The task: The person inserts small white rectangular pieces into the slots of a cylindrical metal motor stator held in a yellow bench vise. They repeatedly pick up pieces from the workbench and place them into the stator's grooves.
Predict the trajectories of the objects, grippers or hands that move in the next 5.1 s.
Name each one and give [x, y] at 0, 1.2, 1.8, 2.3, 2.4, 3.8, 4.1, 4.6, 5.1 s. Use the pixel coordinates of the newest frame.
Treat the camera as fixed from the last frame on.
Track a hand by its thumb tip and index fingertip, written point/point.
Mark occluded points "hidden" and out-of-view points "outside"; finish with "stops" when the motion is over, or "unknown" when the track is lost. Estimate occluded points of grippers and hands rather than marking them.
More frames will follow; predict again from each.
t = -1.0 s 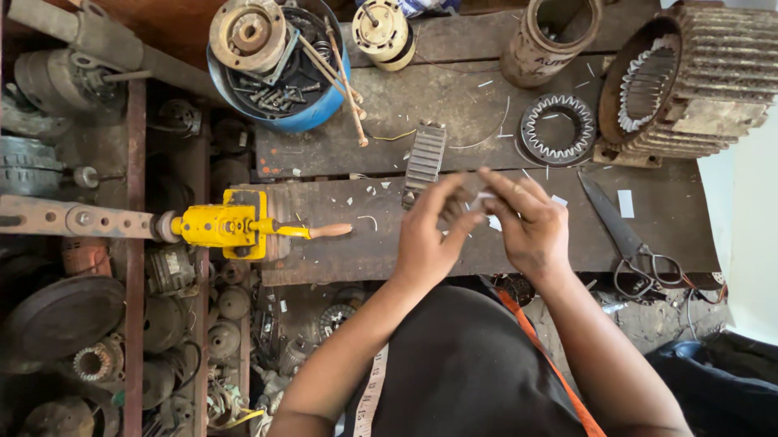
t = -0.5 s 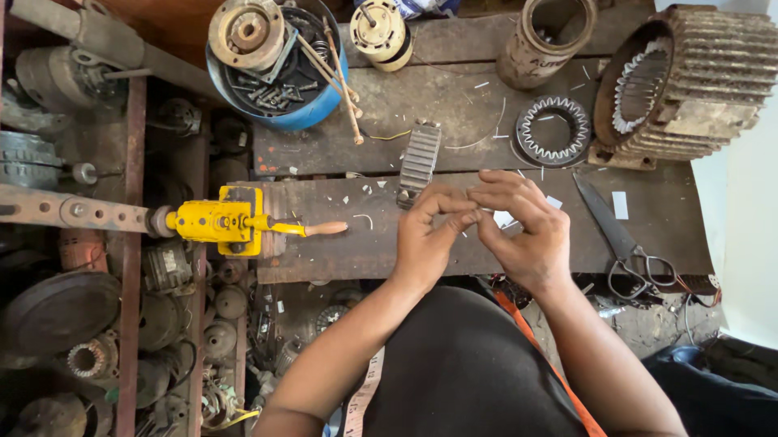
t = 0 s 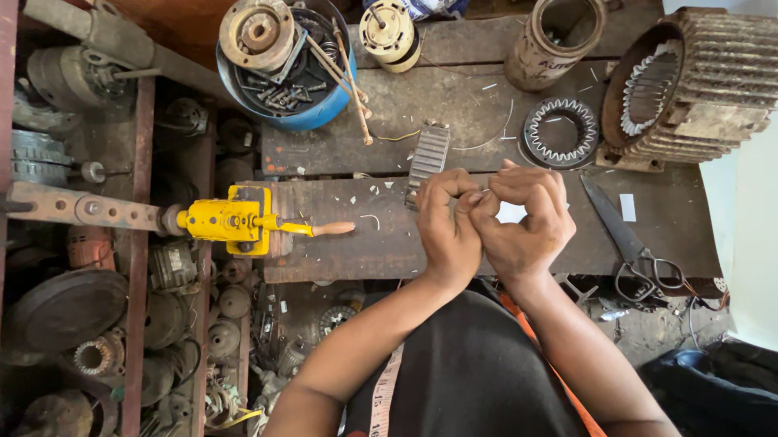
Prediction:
small white insulation paper piece: [483, 191] [463, 186] hidden hidden hidden hidden hidden hidden hidden
left hand: [471, 191]/[469, 190] [435, 173]/[428, 156] [421, 139]/[413, 110] [419, 135]/[409, 109] [419, 134]/[409, 109] [435, 156]/[435, 157] [413, 169]/[409, 156] [422, 185]/[417, 179] [448, 137]/[438, 155]
right hand: [486, 187]/[498, 191] [470, 194]/[472, 181] [444, 163]/[444, 154] [439, 169]/[436, 160] [445, 174]/[437, 157] [513, 220]/[515, 207] [532, 217]/[546, 201] [525, 219]/[538, 203] [555, 223]/[554, 201]

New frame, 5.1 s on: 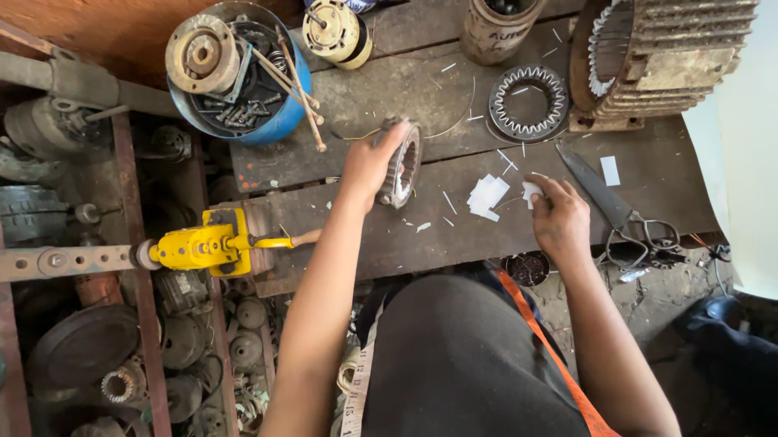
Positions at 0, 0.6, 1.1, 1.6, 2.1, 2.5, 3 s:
small white insulation paper piece: hidden [461, 201] [430, 204] [431, 201] [440, 196] [448, 201] [449, 213]
left hand: [405, 129]/[403, 148] [403, 147]/[367, 126] [423, 195]/[420, 185] [424, 183]/[425, 174] [433, 185]/[433, 176] [443, 195]/[437, 186] [441, 199]/[440, 190]
right hand: [535, 197]/[530, 175] [468, 198]/[467, 184] [441, 197]/[439, 188] [435, 188]/[436, 179] [445, 186]/[447, 180] [454, 187]/[456, 181] [453, 199]/[460, 193]

